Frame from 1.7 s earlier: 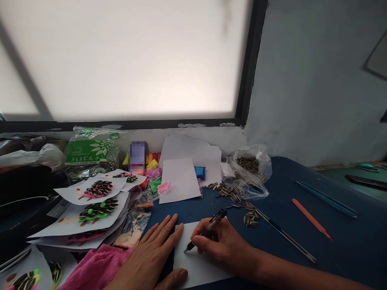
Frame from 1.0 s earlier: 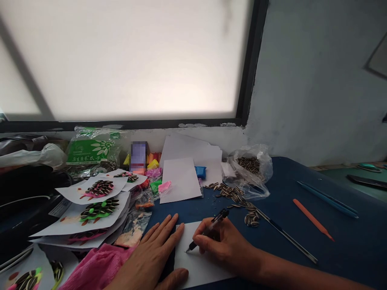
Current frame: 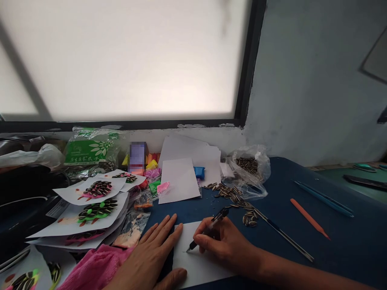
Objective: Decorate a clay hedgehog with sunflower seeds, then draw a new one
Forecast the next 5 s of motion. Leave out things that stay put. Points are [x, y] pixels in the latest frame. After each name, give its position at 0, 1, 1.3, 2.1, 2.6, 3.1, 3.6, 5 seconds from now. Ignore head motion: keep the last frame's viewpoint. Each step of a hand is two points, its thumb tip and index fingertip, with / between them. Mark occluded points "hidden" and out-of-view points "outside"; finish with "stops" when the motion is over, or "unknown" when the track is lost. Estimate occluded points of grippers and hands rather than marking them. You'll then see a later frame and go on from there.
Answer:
black gel pen: [208, 229] [213, 228] [213, 228] [214, 228] [215, 227] [215, 224] stops
left hand: [183, 268]/[184, 225] [183, 270]/[185, 226] [184, 270]/[184, 225] [185, 269]/[188, 228] [184, 269]/[188, 227] [186, 270]/[188, 228] [188, 271]/[190, 231] [201, 271]/[198, 224]
right hand: [194, 236]/[194, 243] [197, 235]/[200, 241] [198, 234]/[202, 241] [200, 234]/[202, 240] [200, 231]/[202, 239] [200, 228]/[202, 236] stops

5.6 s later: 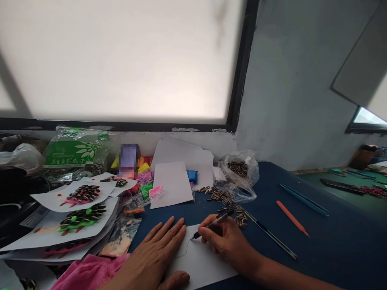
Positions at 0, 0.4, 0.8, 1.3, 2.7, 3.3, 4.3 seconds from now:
black gel pen: [212, 225] [214, 224] [215, 223] [217, 224] [226, 225] [229, 228] [235, 231]
right hand: [196, 227]/[198, 234] [197, 227]/[201, 233] [198, 227]/[203, 234] [200, 225]/[205, 235] [208, 224]/[216, 237] [212, 226]/[221, 238] [217, 230]/[226, 242]

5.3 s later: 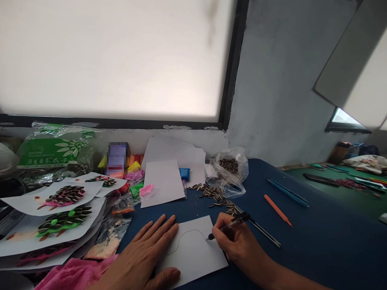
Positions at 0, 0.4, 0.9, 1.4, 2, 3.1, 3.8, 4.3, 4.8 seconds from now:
black gel pen: [228, 227] [228, 227] [201, 242] [194, 242] [193, 245] [207, 242] [220, 235] [223, 230] [225, 226]
left hand: [185, 271]/[181, 226] [176, 270]/[174, 226] [177, 273]/[176, 225] [174, 279]/[177, 226] [173, 276]/[178, 225] [178, 278]/[178, 224] [178, 277]/[176, 224] unknown
right hand: [210, 229]/[219, 239] [210, 228]/[220, 239] [186, 250]/[182, 249] [178, 249]/[175, 250] [180, 251]/[175, 254] [191, 245]/[193, 256] [203, 238]/[207, 247] [207, 232]/[214, 241] [209, 231]/[218, 238]

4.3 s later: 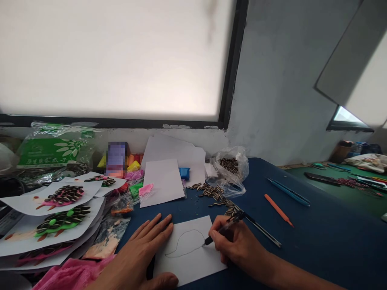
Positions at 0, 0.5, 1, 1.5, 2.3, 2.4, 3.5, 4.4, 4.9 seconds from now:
black gel pen: [223, 230] [225, 226] [226, 224] [226, 224] [227, 225] [227, 225] [215, 243] stops
right hand: [206, 232]/[214, 241] [208, 231]/[218, 238] [208, 226]/[218, 233] [208, 226]/[218, 234] [208, 226]/[219, 234] [208, 226]/[219, 234] [194, 248]/[199, 255] [192, 250]/[198, 258] [193, 247]/[199, 255]

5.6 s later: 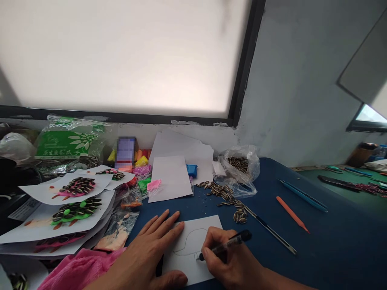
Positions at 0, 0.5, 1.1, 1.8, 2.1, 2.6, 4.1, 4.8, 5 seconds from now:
black gel pen: [224, 246] [223, 245] [224, 244] [230, 242] stops
right hand: [202, 251]/[207, 260] [202, 252]/[207, 260] [202, 250]/[209, 258] [206, 245]/[212, 253] [206, 244]/[212, 253] [209, 241]/[217, 251] stops

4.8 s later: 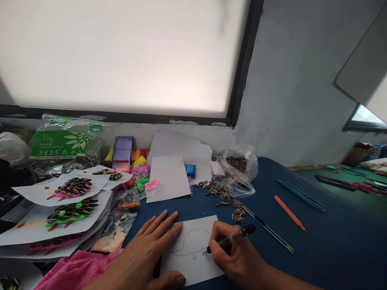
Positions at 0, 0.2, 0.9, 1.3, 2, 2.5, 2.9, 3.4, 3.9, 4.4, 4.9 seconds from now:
black gel pen: [230, 239] [230, 240] [231, 233] [240, 239] [242, 242] [245, 242] [247, 242] [247, 242] [247, 242] hidden hidden
left hand: [187, 279]/[187, 224] [187, 281]/[187, 224] [179, 274]/[185, 224] [176, 277]/[185, 225] [174, 267]/[185, 223] [163, 251]/[184, 221] [160, 237]/[179, 236] [184, 280]/[199, 228] [179, 263]/[191, 225] [160, 230]/[162, 239] [157, 230]/[166, 227]
right hand: [207, 243]/[217, 250] [207, 244]/[217, 251] [220, 223]/[209, 219] [243, 234]/[222, 229] [245, 237]/[230, 241] [250, 247]/[237, 244] [242, 234]/[233, 240] [243, 239]/[229, 238] [248, 242]/[238, 249] [248, 240]/[230, 236] [244, 243]/[236, 248]

